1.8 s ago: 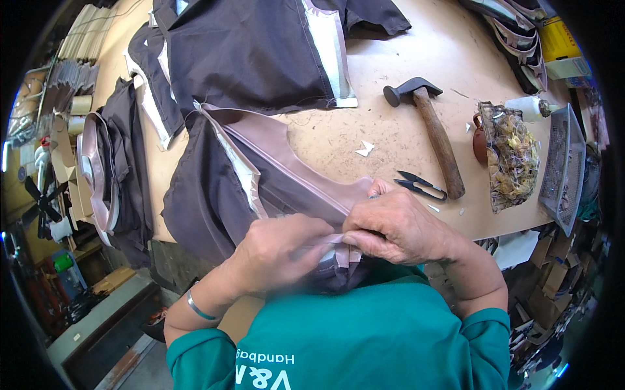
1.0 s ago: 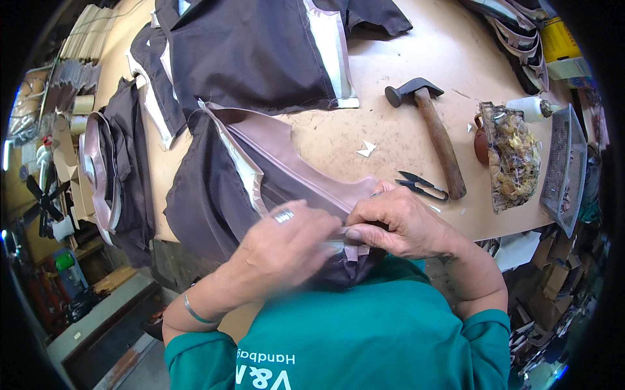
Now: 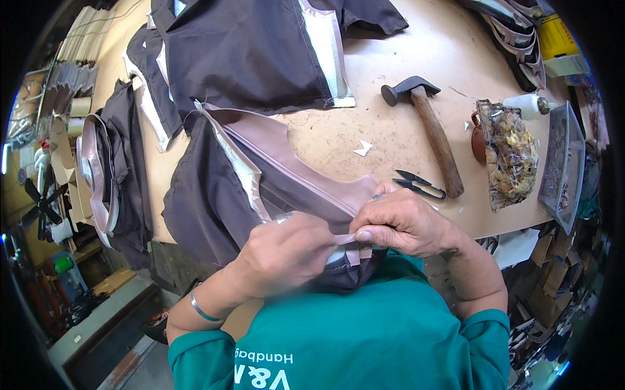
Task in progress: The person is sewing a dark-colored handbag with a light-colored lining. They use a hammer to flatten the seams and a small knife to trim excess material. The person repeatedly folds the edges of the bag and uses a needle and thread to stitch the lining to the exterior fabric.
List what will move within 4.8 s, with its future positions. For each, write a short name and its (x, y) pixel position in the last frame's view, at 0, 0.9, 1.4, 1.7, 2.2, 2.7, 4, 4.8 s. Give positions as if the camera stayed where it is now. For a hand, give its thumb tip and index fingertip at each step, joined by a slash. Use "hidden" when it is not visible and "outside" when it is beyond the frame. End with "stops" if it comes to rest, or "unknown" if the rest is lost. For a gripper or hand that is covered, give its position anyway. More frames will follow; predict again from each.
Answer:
dark handbag lining with pink leather trim: (262, 194) (262, 195) (262, 195) (263, 195) (261, 196) (263, 194) (265, 195) (140, 183)
left hand: (328, 243)/(330, 235) (326, 243)/(328, 224) (335, 248)/(337, 230) (334, 242)/(341, 238) (339, 241)/(338, 237) (334, 237)/(335, 233) (340, 245)/(343, 241) (225, 309)/(208, 296)
right hand: (360, 242)/(355, 241) (353, 234)/(347, 228) (358, 235)/(360, 236) (358, 243)/(364, 240) (355, 242)/(362, 241) (353, 234)/(357, 237) (362, 251)/(364, 250) (284, 145)/(277, 137)

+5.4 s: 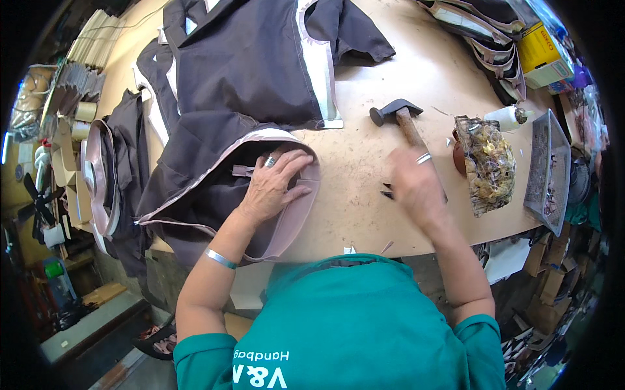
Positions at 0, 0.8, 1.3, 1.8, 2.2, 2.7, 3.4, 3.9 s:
dark handbag lining with pink leather trim: (227, 187) (229, 188) (229, 190) (229, 189) (229, 189) (235, 189) (224, 198) (276, 195)
hammer with wooden handle: (418, 146) (375, 173) (373, 185) (363, 219) (369, 191) (415, 159) (410, 159) (410, 159)
left hand: (306, 192)/(308, 163) (310, 195)/(311, 142) (309, 179)/(311, 144) (308, 179)/(311, 145) (302, 172)/(311, 145) (232, 184)/(239, 173) (140, 134)/(151, 115) (207, 182)/(220, 167)
right hand: (393, 179)/(391, 162) (379, 177)/(350, 153) (375, 191)/(346, 168) (361, 222)/(333, 203) (372, 195)/(344, 170) (407, 163)/(408, 141) (282, 290)/(270, 275) (361, 156)/(350, 148)

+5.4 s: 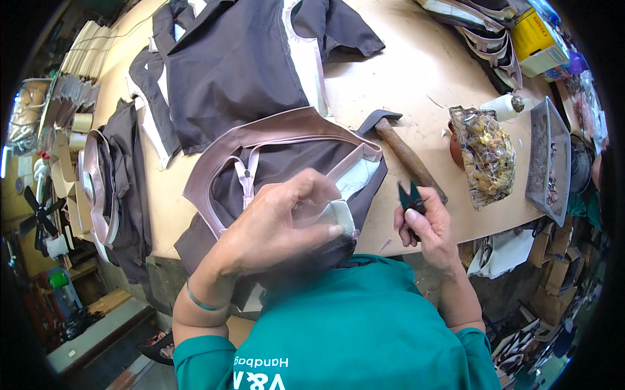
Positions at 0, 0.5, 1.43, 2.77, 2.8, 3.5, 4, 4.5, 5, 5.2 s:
dark handbag lining with pink leather trim: (281, 185) (285, 186) (288, 187) (275, 201) (275, 201) (275, 193) stops
black thread snips: (412, 205) (368, 216) (370, 218) (408, 223) stops
left hand: (339, 229)/(328, 205) (341, 223)/(339, 205) (350, 216)/(346, 214) (282, 253)/(290, 236) (282, 254)/(290, 237) (301, 242)/(301, 226) (304, 241)/(302, 215) (301, 228)/(293, 210) (296, 233)/(292, 219) (302, 231)/(295, 218)
right hand: (407, 217)/(398, 201) (375, 218)/(357, 216) (366, 213)/(361, 225) (312, 231)/(297, 223) (313, 231)/(299, 224) (324, 248)/(318, 231) (319, 232)/(313, 208) (310, 224)/(309, 188) (322, 228)/(308, 176) (311, 222)/(296, 181)

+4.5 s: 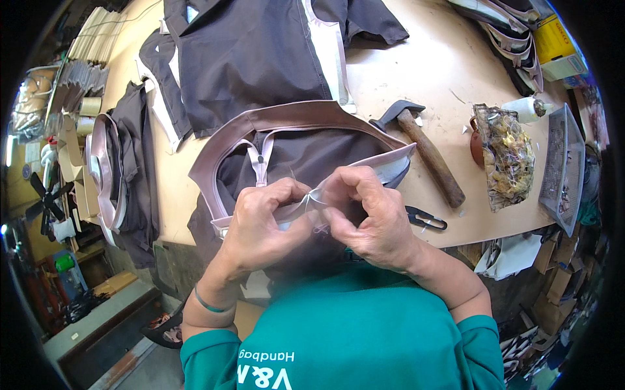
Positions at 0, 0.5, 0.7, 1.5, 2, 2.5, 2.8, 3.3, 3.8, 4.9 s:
left hand: (317, 219)/(309, 201) (312, 225)/(308, 210) (318, 223)/(312, 209) (304, 226)/(319, 206) (307, 233)/(324, 210) (313, 225)/(331, 208) (313, 221)/(330, 204) (315, 222)/(330, 209) (333, 228)/(331, 220) (343, 220)/(334, 223)
right hand: (328, 215)/(329, 179) (341, 221)/(330, 166) (329, 215)/(316, 171) (340, 211)/(331, 187) (350, 202)/(345, 194) (346, 210)/(343, 196) (347, 201)/(345, 196) (354, 203)/(349, 194) (350, 210)/(346, 198) (357, 209)/(359, 200)

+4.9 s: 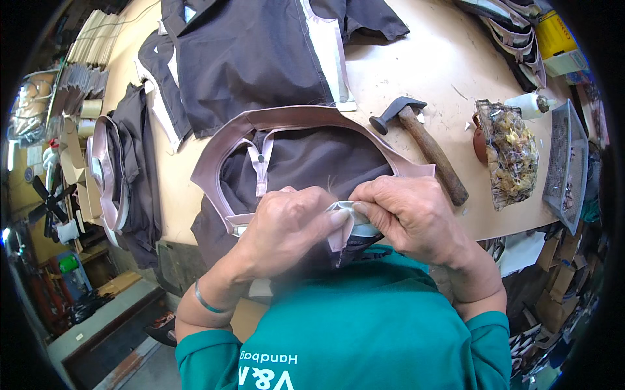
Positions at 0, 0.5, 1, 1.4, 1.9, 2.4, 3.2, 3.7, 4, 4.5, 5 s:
left hand: (344, 220)/(335, 223) (346, 239)/(337, 225) (349, 232)/(334, 223) (340, 228)/(324, 221) (323, 235)/(331, 227) (332, 224)/(332, 226) (327, 228)/(331, 238) (334, 238)/(334, 241) (333, 233)/(329, 238) stops
right hand: (358, 209)/(360, 200) (359, 209)/(361, 202) (358, 207)/(360, 199) (359, 218)/(356, 201) (366, 229)/(353, 224) (355, 230)/(350, 233) (361, 225)/(357, 218) (355, 234)/(355, 233) (352, 233)/(358, 226) (360, 237)/(360, 224) (363, 236)/(364, 220)

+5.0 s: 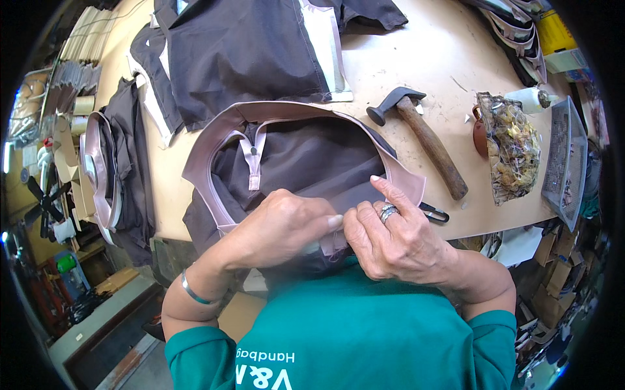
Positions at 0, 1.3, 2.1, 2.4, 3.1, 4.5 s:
dark handbag lining with pink leather trim: (295, 182) (295, 184) (294, 184) (294, 184) (296, 184) (214, 179)
left hand: (332, 226)/(325, 230) (331, 237)/(337, 232) (335, 238)/(332, 234) (337, 238)/(330, 233) (327, 247)/(321, 224) (84, 167)/(83, 127)
right hand: (360, 231)/(362, 214) (358, 232)/(360, 228) (354, 230)/(355, 225) (352, 232)/(353, 226) (352, 229)/(355, 227) (339, 245)/(339, 232)

